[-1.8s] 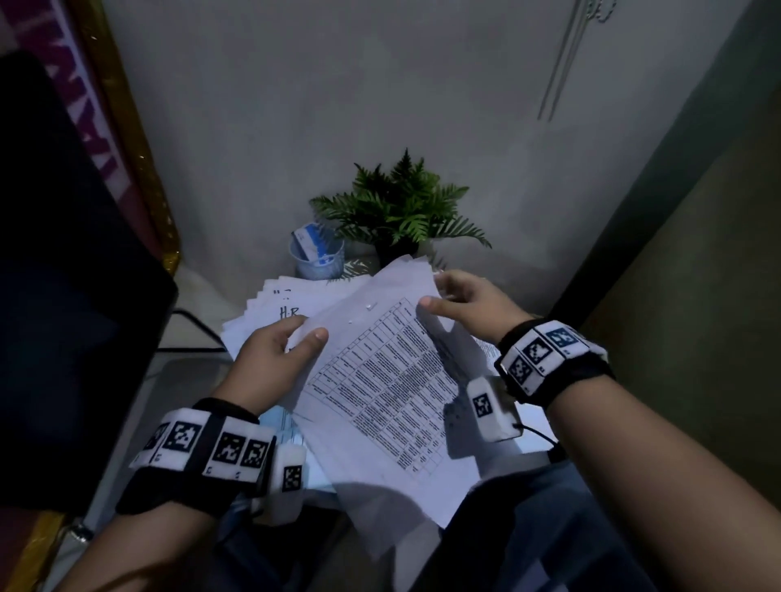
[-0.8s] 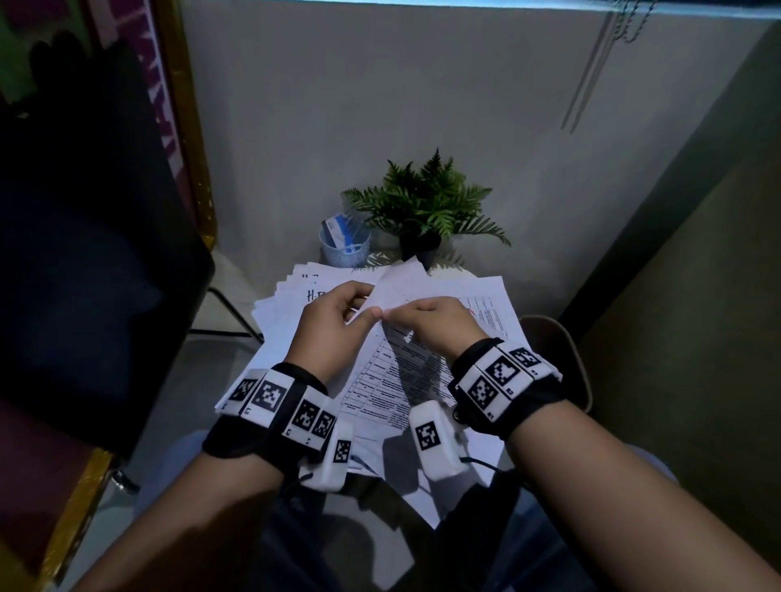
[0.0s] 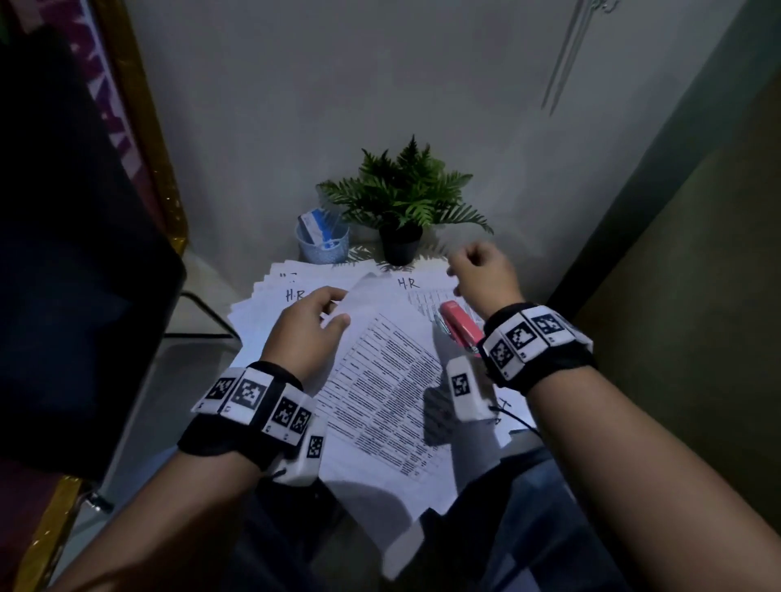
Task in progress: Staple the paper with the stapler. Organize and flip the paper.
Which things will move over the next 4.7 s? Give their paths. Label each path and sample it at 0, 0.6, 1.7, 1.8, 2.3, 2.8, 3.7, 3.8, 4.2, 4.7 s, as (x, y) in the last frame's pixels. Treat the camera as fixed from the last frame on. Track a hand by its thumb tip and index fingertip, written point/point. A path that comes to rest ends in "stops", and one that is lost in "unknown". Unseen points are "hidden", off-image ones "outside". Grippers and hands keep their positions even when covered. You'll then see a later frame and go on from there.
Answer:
set of printed sheets marked HR: (378, 397) (405, 376) (384, 255) (393, 235) (365, 268) (363, 274) (356, 296) (355, 301) (358, 306) (354, 313)
left hand: (345, 311)/(351, 299) (348, 288)/(359, 281) (322, 257)/(274, 197) (329, 246)/(248, 160) (300, 241)/(270, 226) (296, 257)/(274, 220) (260, 301)/(226, 292) (257, 310)/(224, 291) (255, 306)/(248, 300) (247, 293)/(225, 281)
right hand: (454, 254)/(454, 262) (589, 253)/(583, 257) (444, 206)/(453, 193) (454, 186)/(457, 178) (425, 230)/(449, 201) (418, 221)/(430, 207) (430, 277)/(443, 264) (438, 281)/(444, 270) (436, 285)/(443, 280) (443, 275)/(441, 269)

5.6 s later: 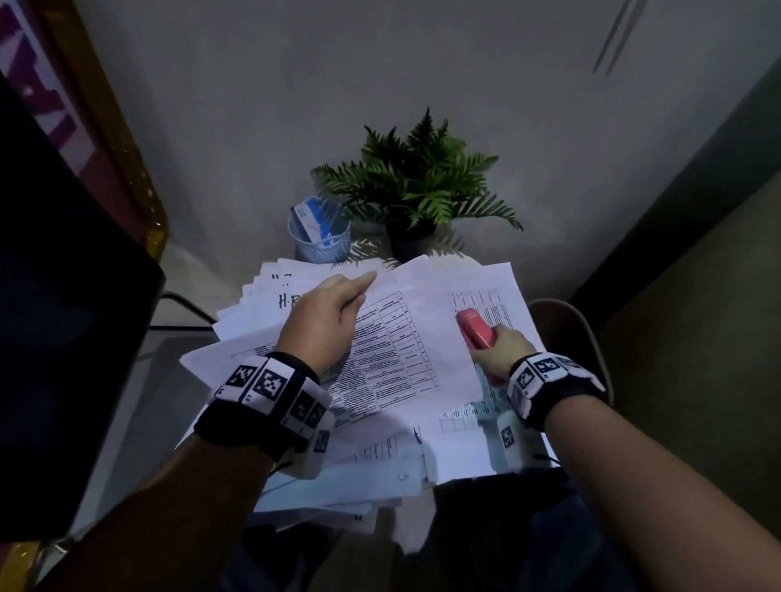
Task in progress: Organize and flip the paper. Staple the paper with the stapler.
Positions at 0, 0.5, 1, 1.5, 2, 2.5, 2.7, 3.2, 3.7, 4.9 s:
pink stapler: (480, 337) (554, 277) hidden hidden hidden (552, 436) (552, 374) (514, 336) (470, 362) (448, 389)
set of printed sheets marked HR: (360, 354) (359, 364) (340, 395) (332, 416) (348, 314) (421, 360) (475, 333) stops
set of printed sheets marked HR: (360, 452) (360, 452) (360, 452) (360, 452) (360, 452) (360, 452) (360, 452) (360, 452) (319, 393) (374, 464)
left hand: (359, 293)/(373, 269) (363, 300)/(383, 271) (385, 322)/(410, 287) (394, 341)/(402, 295) (250, 273)/(250, 260) (306, 309)/(303, 322) (294, 366)/(287, 366) (298, 367)/(251, 351) (255, 345)/(263, 345) (304, 411)/(287, 369)
right hand: (462, 349)/(486, 340) (492, 266)/(522, 246) (507, 206)/(500, 220) (503, 201)/(480, 227) (592, 246)/(558, 265) (475, 308)/(477, 325) (505, 326)/(513, 336) (495, 319)/(506, 334) (461, 326)/(470, 347) (423, 345)/(453, 332)

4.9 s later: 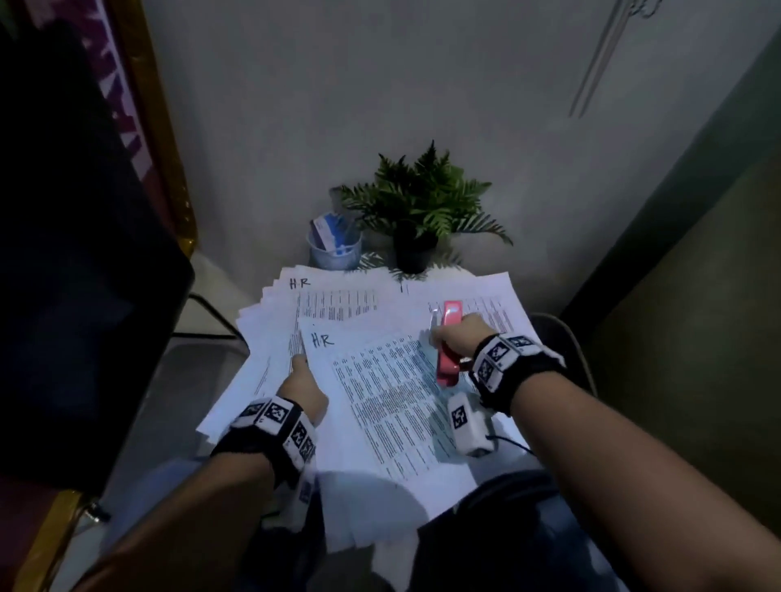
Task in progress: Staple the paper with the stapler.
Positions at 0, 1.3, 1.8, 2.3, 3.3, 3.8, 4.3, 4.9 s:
pink stapler: (449, 342) (385, 318) (386, 316) (389, 317) (352, 324) (354, 323) (357, 322) (453, 328)
left hand: (318, 394)/(303, 357) (370, 355)/(373, 319) (371, 357)/(374, 321) (372, 357)/(373, 320) (323, 366)/(347, 332) (323, 370)/(344, 329) (325, 370)/(346, 328) (335, 349)/(321, 323)
right hand: (426, 336)/(452, 328) (386, 324)/(400, 318) (387, 321)/(401, 317) (389, 320)/(403, 316) (354, 330)/(369, 323) (357, 329)/(371, 318) (359, 327)/(374, 321) (447, 327)/(469, 322)

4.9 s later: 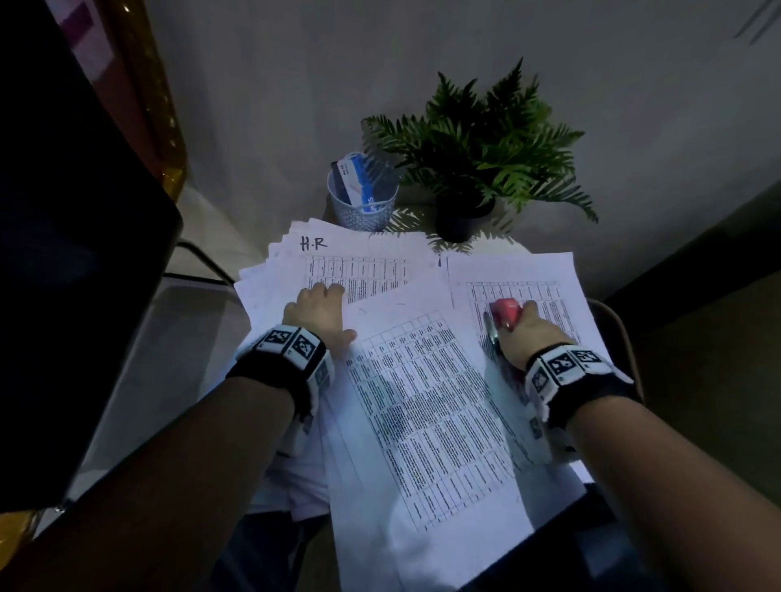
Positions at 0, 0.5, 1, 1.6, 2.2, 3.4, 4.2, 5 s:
pink stapler: (506, 325) (535, 342) (579, 368) stops
set of printed sheets marked HR: (430, 417) (421, 407) (420, 428) (435, 445) (473, 422) (444, 483) stops
left hand: (354, 331)/(339, 296) (356, 318)/(365, 302) (377, 349)/(390, 331) (397, 339)/(393, 364) (388, 301)/(385, 306) (419, 349)/(413, 354) (421, 339)/(419, 340) (424, 328)/(415, 309)
right hand: (497, 320)/(522, 314) (458, 294)/(463, 302) (404, 329)/(413, 341) (431, 331)/(426, 360) (727, 291)/(705, 296) (474, 305)/(474, 302) (435, 335)/(447, 340) (456, 352)/(455, 349)

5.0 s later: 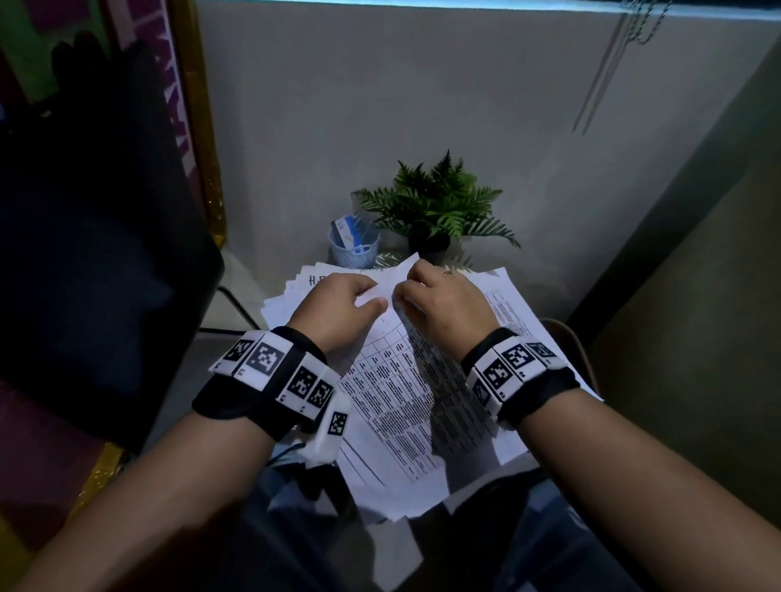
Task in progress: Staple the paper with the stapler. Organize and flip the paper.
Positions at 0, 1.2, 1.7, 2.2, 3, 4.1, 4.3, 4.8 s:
set of printed sheets marked HR: (403, 391) (407, 377) (404, 380) (398, 376) (420, 378) (406, 277) (398, 263) (392, 305)
left hand: (384, 292)/(380, 288) (395, 287)/(391, 297) (396, 288)/(393, 291) (401, 283)/(396, 289) (383, 279)/(372, 271) (298, 190)/(260, 166) (329, 225)/(316, 223) (333, 279)/(325, 266)
right hand: (398, 296)/(403, 304) (412, 297)/(412, 299) (412, 296)/(410, 301) (414, 300)/(413, 303) (548, 281)/(556, 279) (473, 251)/(476, 220) (463, 231)/(474, 214) (441, 284)/(463, 265)

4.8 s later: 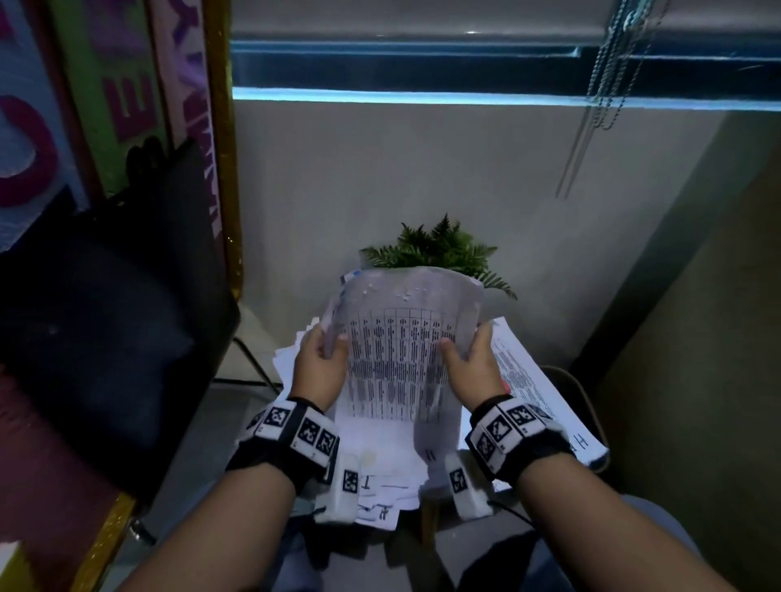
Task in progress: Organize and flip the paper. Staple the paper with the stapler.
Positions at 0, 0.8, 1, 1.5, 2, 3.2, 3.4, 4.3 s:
pink stapler: (497, 378) (497, 378) hidden hidden hidden (494, 305) (488, 305) (479, 304)
set of printed sheets marked HR: (398, 354) (374, 350) (385, 367) (389, 365) (374, 396) (372, 396) (375, 402) (375, 404)
left hand: (345, 331)/(337, 319) (295, 326)/(241, 302) (307, 361)/(271, 331) (307, 351)/(298, 339) (396, 335)/(390, 297) (395, 345)/(404, 334) (399, 347)/(409, 331) (377, 352)/(368, 354)
right hand: (442, 335)/(461, 317) (471, 322)/(466, 320) (455, 355)/(466, 342) (470, 347)/(475, 349) (432, 349)/(430, 353) (490, 294)/(491, 293) (488, 285)/(494, 285) (489, 265)/(473, 286)

